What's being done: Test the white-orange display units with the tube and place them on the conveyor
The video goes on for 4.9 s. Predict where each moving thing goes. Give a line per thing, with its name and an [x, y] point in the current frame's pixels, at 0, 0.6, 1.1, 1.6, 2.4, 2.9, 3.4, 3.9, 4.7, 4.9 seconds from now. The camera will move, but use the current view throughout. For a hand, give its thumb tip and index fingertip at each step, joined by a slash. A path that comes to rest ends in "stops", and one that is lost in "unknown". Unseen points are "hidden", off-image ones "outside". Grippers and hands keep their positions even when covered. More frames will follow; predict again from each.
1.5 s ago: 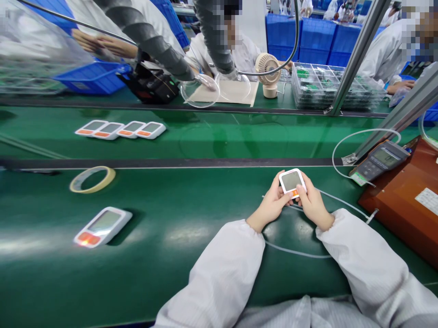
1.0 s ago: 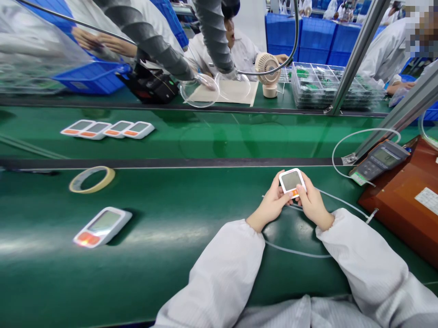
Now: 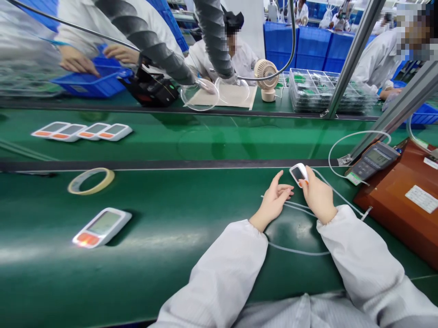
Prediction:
white-orange display unit: [299, 174] [315, 172] stops
white-orange display unit: [102, 228] [102, 228] [114, 218] [222, 196] [280, 199] [280, 200] [282, 200] stops
translucent air tube: [308, 209] [321, 213] [321, 213] [320, 210] [330, 213] stops
translucent air tube: [337, 193] [345, 186] stops
left hand: [291, 189]/[284, 172] [275, 202]/[277, 197] [141, 207]/[116, 206] [224, 198]/[213, 179] [281, 189]/[289, 183] [282, 190]/[289, 184] [285, 192]/[291, 185] stops
right hand: [302, 181]/[307, 168] [281, 209]/[282, 205] [281, 218]/[280, 217] [286, 207]/[279, 208] [295, 198]/[293, 199] [293, 201]/[291, 203] [293, 202]/[292, 206] stops

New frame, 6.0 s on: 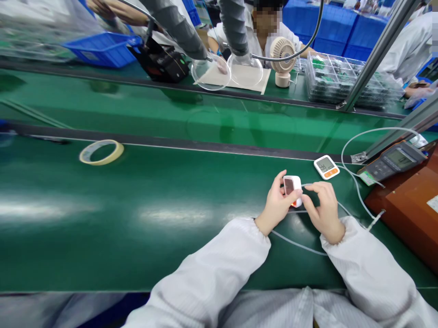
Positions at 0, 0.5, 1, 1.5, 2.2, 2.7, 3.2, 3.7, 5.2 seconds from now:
white-orange display unit: [293, 190] [300, 185] [300, 188] [300, 186] [300, 187] [300, 186] [300, 187] [300, 186] [311, 180]
left hand: [300, 190]/[287, 171] [303, 194]/[292, 171] [303, 198]/[294, 172] [305, 197]/[294, 171] [305, 196]/[295, 172] stops
right hand: [303, 196]/[303, 189] [308, 190]/[306, 175] [302, 194]/[306, 176] [308, 189]/[307, 175] [307, 190]/[307, 176] [306, 190]/[307, 175] [306, 190]/[306, 176] [306, 190]/[306, 176] [316, 186]/[317, 173]

